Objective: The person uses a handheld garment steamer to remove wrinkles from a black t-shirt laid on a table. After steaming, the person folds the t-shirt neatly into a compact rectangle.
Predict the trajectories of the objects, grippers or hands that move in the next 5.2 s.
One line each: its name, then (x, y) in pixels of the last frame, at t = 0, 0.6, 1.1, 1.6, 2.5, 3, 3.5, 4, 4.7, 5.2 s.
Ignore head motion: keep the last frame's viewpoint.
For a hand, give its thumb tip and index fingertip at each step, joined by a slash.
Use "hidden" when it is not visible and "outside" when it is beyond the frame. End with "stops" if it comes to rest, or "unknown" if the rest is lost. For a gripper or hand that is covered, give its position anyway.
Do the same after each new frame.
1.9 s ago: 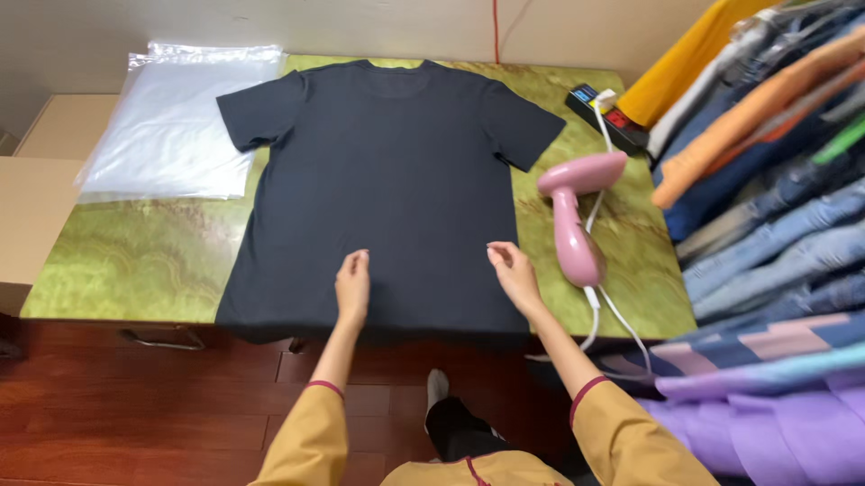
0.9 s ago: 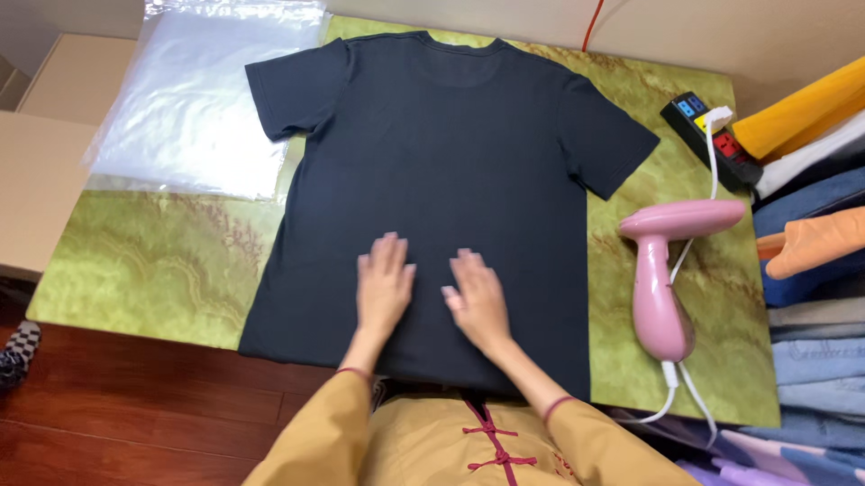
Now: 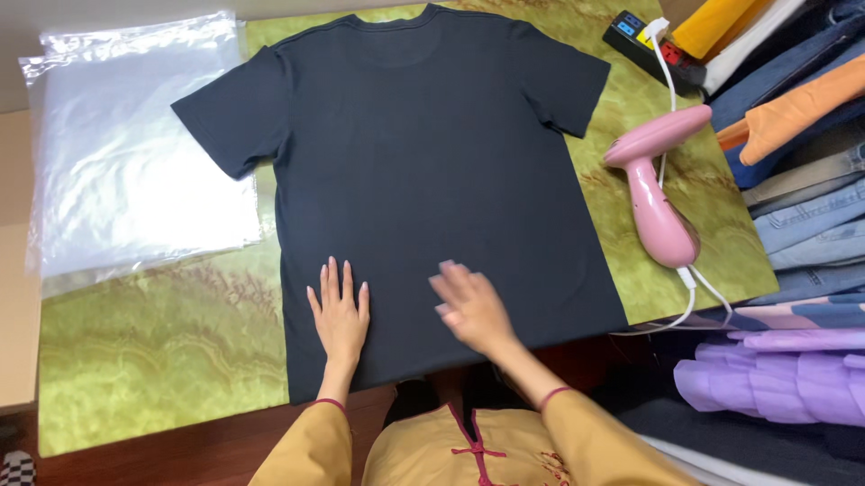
pink handheld garment steamer: (651, 194) (651, 194) (655, 193) (688, 215) (625, 259) (609, 223) (582, 178) (569, 141) (526, 75) (499, 28)
left hand: (365, 286)/(348, 264) (407, 277)/(400, 256) (516, 272)/(509, 253) (522, 271)/(508, 253) (525, 272)/(506, 252) (530, 253)/(507, 232) (510, 198)/(495, 176) (494, 153)/(484, 131) (474, 105)/(464, 87) (474, 103)/(464, 85)
right hand: (439, 308)/(436, 280) (490, 283)/(487, 251) (632, 242)/(671, 198) (686, 244)/(691, 205) (635, 282)/(614, 251) (616, 242)/(601, 217) (588, 193)/(576, 174) (575, 154)/(567, 140) (531, 85)/(528, 78) (501, 29)/(505, 31)

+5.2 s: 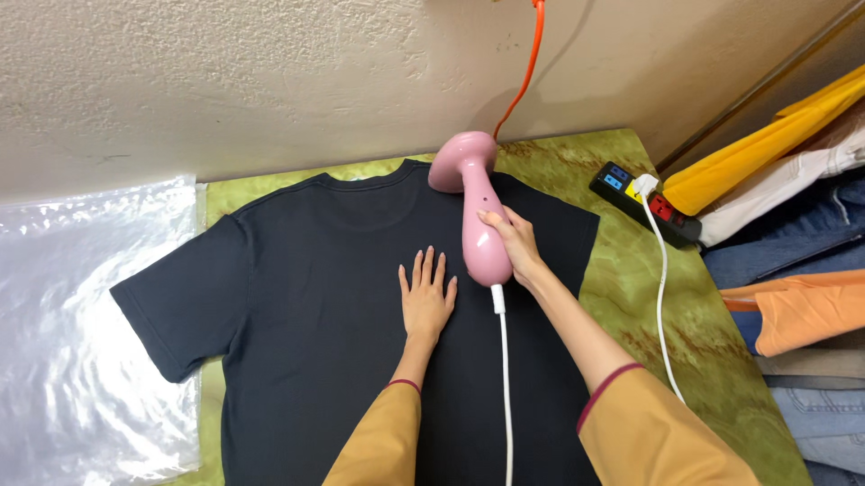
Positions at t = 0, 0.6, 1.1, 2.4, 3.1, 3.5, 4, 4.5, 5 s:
pink handheld garment steamer: (480, 208) (572, 285) (566, 245) (619, 284) (567, 367) (491, 339) (470, 321) (473, 373) (504, 452)
left hand: (455, 279)/(443, 256) (487, 254)/(478, 235) (503, 249)/(489, 226) (513, 241)/(501, 221) (427, 310)/(418, 289) (405, 335)/(396, 313) (387, 326)/(378, 303) (384, 326)/(374, 303) (380, 398)/(366, 373)
right hand: (481, 215)/(486, 206) (579, 301)/(577, 280) (571, 256)/(568, 240) (630, 298)/(616, 274) (583, 391)/(559, 350) (505, 355)/(492, 323) (474, 335)/(475, 313) (479, 394)/(481, 370) (513, 477)/(509, 445)

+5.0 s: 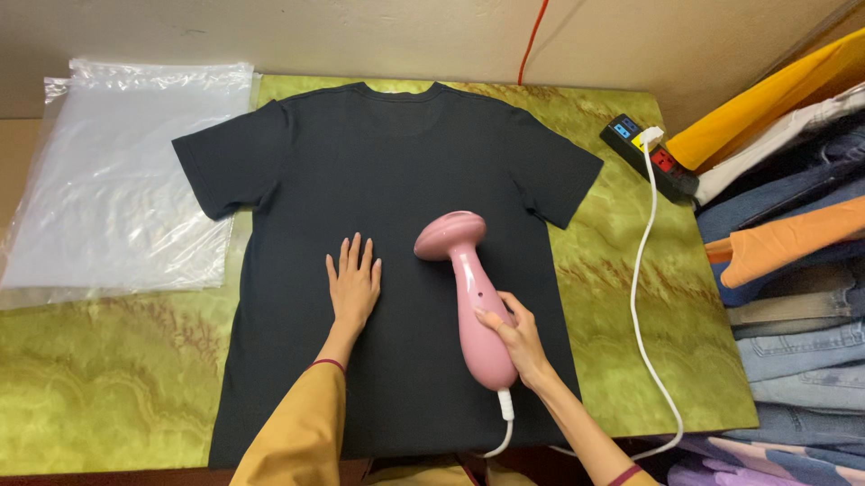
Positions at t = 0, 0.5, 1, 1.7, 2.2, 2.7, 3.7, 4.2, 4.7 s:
pink handheld garment steamer: (474, 297) (482, 346) (486, 380) (530, 412) (543, 432) (563, 459) outside (542, 485) (600, 439)
left hand: (379, 261)/(371, 241) (380, 321)/(373, 297) (385, 336)/(373, 313) (417, 358)/(415, 333) (434, 351)/(430, 326) (429, 356)/(426, 329) (366, 382)/(360, 355) (367, 383)/(362, 355) (433, 391)/(430, 366)
right hand: (477, 311)/(480, 298) (485, 364)/(486, 344) (492, 403)/(492, 377) (542, 440)/(535, 406) (557, 462)/(537, 418) outside/(555, 444) outside/(559, 474) outside/(534, 475) (628, 480)/(608, 427)

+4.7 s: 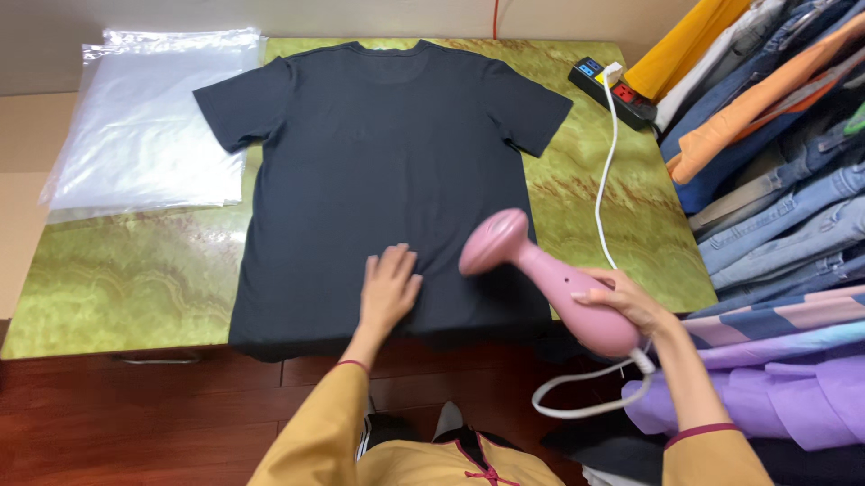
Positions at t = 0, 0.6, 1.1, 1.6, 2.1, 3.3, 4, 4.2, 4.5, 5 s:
pink handheld garment steamer: (554, 279) (577, 292) (477, 257) (400, 295) (398, 293) (376, 347) (300, 386) (263, 402) (268, 394) (354, 319)
left hand: (418, 276)/(414, 254) (516, 297)/(512, 270) (464, 234)/(471, 240) (420, 278)/(405, 272) (418, 276)/(410, 271) (406, 340)/(406, 324) (331, 367)/(329, 346) (287, 375)/(291, 363) (296, 367)/(295, 360) (370, 298)/(364, 282)
right hand: (575, 300)/(562, 275) (590, 316)/(582, 289) (484, 275)/(480, 255) (474, 271)/(479, 257) (479, 294)/(486, 265) (449, 306)/(480, 258) (438, 305)/(462, 252) stops

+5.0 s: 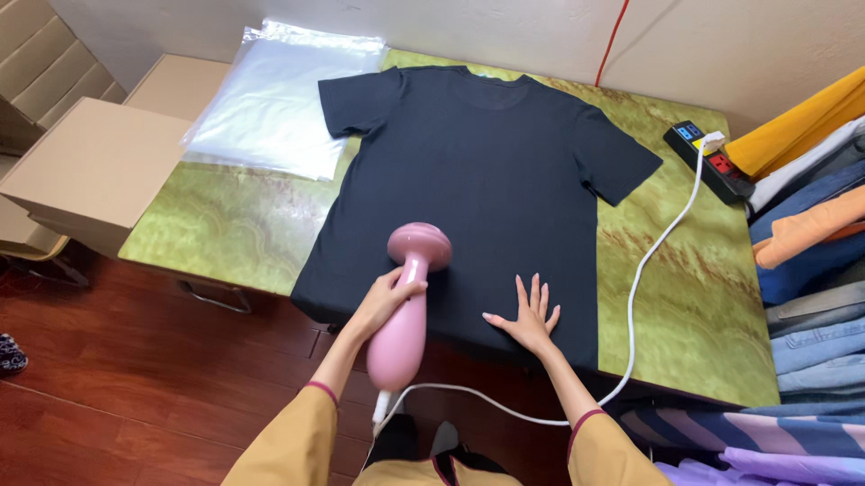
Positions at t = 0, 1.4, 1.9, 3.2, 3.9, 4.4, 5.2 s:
pink handheld garment steamer: (407, 304) (457, 234) (456, 202) (442, 129) (432, 102) (431, 75) (414, 120)
left hand: (427, 288)/(423, 275) (474, 212)/(469, 212) (477, 175)/(465, 181) (459, 99)/(446, 113) (443, 74)/(433, 89) (442, 49)/(431, 62) (431, 96)/(425, 108)
right hand: (485, 317)/(518, 277) (505, 261)/(528, 258) (512, 232)/(535, 235) (490, 167)/(505, 156) (490, 158)/(505, 146) (490, 158)/(505, 146) (451, 182)/(467, 168)

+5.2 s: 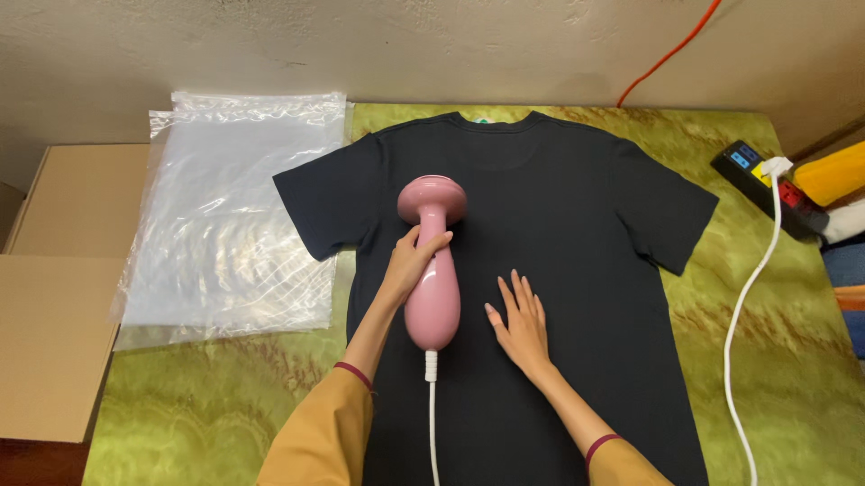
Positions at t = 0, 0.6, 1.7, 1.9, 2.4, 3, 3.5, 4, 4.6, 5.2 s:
pink handheld garment steamer: (432, 261) (446, 329) outside (456, 470) outside outside (469, 481) outside outside outside
left hand: (454, 234)/(439, 230) (471, 305)/(456, 291) (475, 480)/(458, 439) (489, 455)/(470, 418) outside outside (500, 474)/(483, 432) outside outside outside
right hand: (488, 308)/(500, 280) (492, 365)/(500, 329) (513, 409)/(520, 374) (508, 425)/(514, 389) (511, 431)/(516, 395) (501, 445)/(510, 400) outside/(522, 439) outside/(530, 440) outside/(529, 439) outside/(498, 433)

